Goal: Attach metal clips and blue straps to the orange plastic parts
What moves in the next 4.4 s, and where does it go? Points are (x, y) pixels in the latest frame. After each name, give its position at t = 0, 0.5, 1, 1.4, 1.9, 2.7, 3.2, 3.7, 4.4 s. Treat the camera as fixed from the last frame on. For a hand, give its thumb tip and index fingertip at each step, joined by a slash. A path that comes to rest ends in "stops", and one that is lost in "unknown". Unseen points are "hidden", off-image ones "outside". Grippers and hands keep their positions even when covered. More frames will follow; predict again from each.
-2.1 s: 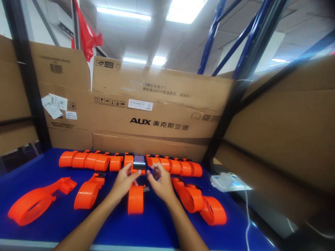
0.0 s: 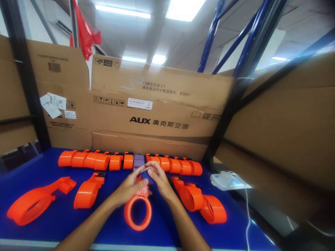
orange plastic tape dispenser: (138, 204) (137, 201) (124, 176) (126, 180) (134, 189) (148, 186) (151, 183) (148, 179) (136, 167)
small blue plastic piece: (146, 174) (143, 169) (118, 152) (120, 153) (133, 160) (136, 166) (139, 169) (137, 171) hidden
left hand: (148, 180)/(147, 165) (141, 170)/(145, 163) (118, 152)/(127, 151) (121, 154)/(129, 154) (133, 160)/(139, 159) (139, 169)/(139, 162) (142, 172)/(141, 161) (140, 174)/(138, 158) (140, 169)/(136, 159)
right hand: (149, 168)/(147, 165) (152, 165)/(147, 166) (130, 190)/(126, 187) (137, 181)/(134, 180) (146, 168)/(146, 163) (154, 167)/(152, 159) (151, 172)/(149, 164) (149, 174)/(148, 161) (144, 180)/(146, 162)

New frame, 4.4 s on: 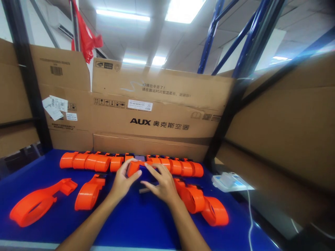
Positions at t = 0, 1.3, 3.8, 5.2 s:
orange plastic tape dispenser: (136, 169) (146, 169) (70, 191) (70, 191)
orange plastic tape dispenser: (40, 202) (40, 202) hidden (132, 178)
small blue plastic piece: (148, 173) (159, 156) hidden hidden
left hand: (140, 171)/(137, 160) (147, 180)/(145, 163) unknown
right hand: (145, 182)/(146, 163) (161, 164)/(153, 166) (170, 164)/(157, 168) (147, 192)/(144, 186)

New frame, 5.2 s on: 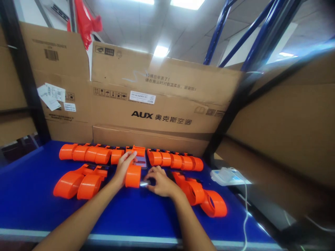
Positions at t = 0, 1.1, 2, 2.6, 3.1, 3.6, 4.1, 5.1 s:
orange plastic tape dispenser: (134, 171) (141, 183) (141, 184) (144, 186) (143, 181) (143, 182) (144, 185) (141, 181)
thin metal blade clip: (145, 183) (158, 158) (156, 159) (153, 159) (153, 156) (152, 156) (149, 158) (145, 154)
left hand: (136, 153)/(135, 157) (144, 161)/(144, 161) (144, 161)/(145, 163) (147, 164)/(148, 165) (143, 160)/(143, 162) (144, 161)/(144, 168) (146, 163)/(146, 169) (143, 161)/(142, 157)
right hand: (147, 184)/(144, 179) (162, 156)/(160, 161) (160, 157)/(160, 162) (158, 158)/(156, 161) (161, 156)/(158, 158) (160, 157)/(157, 158) (157, 159)/(154, 160) (155, 166)/(153, 169)

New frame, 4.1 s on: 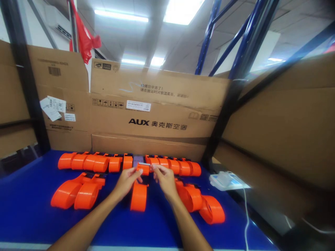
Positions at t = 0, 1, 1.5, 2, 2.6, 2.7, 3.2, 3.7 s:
orange plastic tape dispenser: (140, 191) (137, 188) (137, 188) (139, 191) (140, 193) (140, 194) (135, 187) (133, 186)
thin metal blade clip: (144, 164) (141, 161) (141, 160) (142, 164) (144, 164) (144, 164) (138, 158) (138, 157)
flat black clip: hidden hidden hidden (152, 165) (147, 168) (146, 169) (138, 162) (137, 162)
left hand: (142, 170)/(143, 176) (140, 167)/(139, 163) (140, 167)/(139, 164) (143, 169)/(143, 167) (144, 174)/(144, 168) (144, 175)/(144, 168) (138, 167)/(136, 166) (137, 166)/(134, 166)
right hand: (153, 165)/(150, 166) (152, 173)/(150, 176) (156, 182)/(154, 177) (153, 169)/(154, 161) (150, 171)/(148, 164) (150, 171)/(147, 165) (146, 182)/(145, 179) (143, 202)/(142, 193)

